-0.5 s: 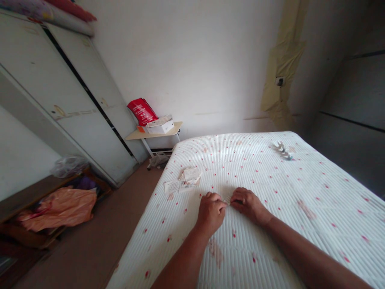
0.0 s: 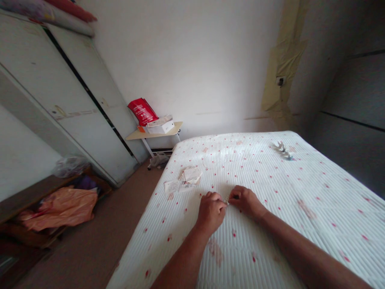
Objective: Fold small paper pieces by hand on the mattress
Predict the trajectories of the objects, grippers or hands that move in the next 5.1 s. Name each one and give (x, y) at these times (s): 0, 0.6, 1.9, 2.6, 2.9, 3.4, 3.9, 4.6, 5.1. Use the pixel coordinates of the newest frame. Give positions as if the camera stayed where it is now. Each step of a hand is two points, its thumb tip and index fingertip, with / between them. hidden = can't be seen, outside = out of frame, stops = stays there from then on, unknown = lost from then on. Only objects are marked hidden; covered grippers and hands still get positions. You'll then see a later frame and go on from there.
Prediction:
left hand: (223, 207)/(227, 210) (223, 208)/(228, 210) (228, 208)/(229, 211) (232, 211)/(229, 208) (228, 209)/(230, 204) (225, 208)/(224, 215) stops
right hand: (232, 198)/(231, 202) (232, 198)/(231, 201) (239, 197)/(225, 193) (238, 202)/(237, 210) (236, 203)/(229, 204) (234, 205)/(231, 208) (232, 205)/(231, 209) (233, 202)/(232, 208) (235, 203)/(234, 208)

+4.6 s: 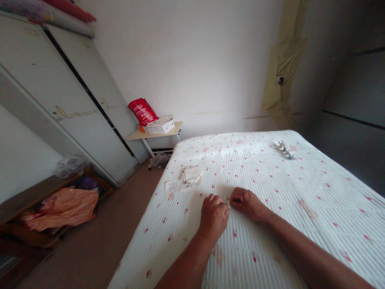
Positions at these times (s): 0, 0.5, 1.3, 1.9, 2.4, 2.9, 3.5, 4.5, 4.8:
left hand: (225, 208)/(225, 215) (225, 208)/(226, 214) (225, 214)/(227, 214) (225, 214)/(228, 212) (225, 217)/(228, 209) stops

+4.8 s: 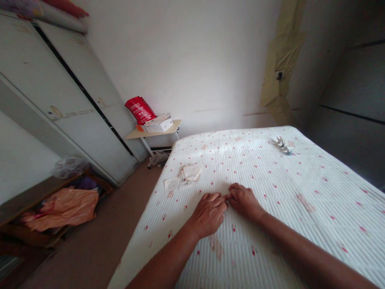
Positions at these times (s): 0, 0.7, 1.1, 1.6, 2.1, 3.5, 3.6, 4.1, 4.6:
left hand: (225, 213)/(228, 210) (225, 214)/(230, 208) (224, 214)/(230, 208) (224, 213)/(229, 208) (222, 208)/(227, 209) (223, 195)/(227, 196) (222, 197)/(225, 199) (224, 206)/(225, 208) (222, 202)/(224, 206)

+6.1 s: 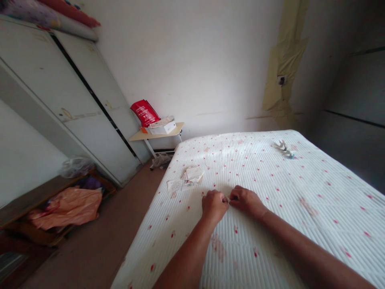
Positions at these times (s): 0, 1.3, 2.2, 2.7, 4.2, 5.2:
small folded paper piece: (229, 199) (227, 201) (229, 201) (229, 196) (234, 191) (233, 190)
left hand: (223, 202)/(225, 203) (223, 205)/(225, 198) (231, 207)/(226, 201) (230, 200)/(227, 201) (234, 191)/(232, 184) (231, 190)/(233, 190)
right hand: (234, 200)/(233, 202) (235, 203)/(231, 201) (237, 199)/(230, 201) (236, 192)/(233, 195) (239, 186)/(240, 193) (236, 188)/(237, 189)

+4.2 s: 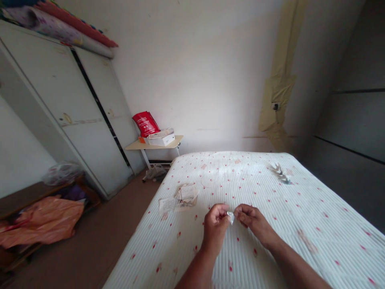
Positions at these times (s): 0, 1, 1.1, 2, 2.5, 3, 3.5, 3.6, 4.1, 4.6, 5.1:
left hand: (230, 217)/(228, 209) (227, 216)/(229, 215) (228, 218)/(230, 214) (226, 219)/(233, 217) (226, 219)/(230, 217) (228, 218)/(229, 217) (224, 214)/(226, 213) stops
right hand: (236, 212)/(237, 219) (233, 214)/(234, 215) (232, 212)/(233, 217) (233, 215)/(234, 217) (231, 216)/(233, 216) (232, 214)/(234, 216) (233, 218)/(230, 218) (233, 220)/(228, 219) (233, 219)/(229, 217) stops

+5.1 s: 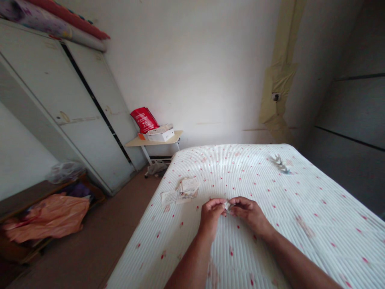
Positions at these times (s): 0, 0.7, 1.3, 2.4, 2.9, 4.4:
left hand: (225, 204)/(226, 202) (225, 204)/(225, 201) (226, 204)/(226, 202) (227, 209)/(228, 206) (225, 208)/(228, 207) (227, 206)/(228, 212)

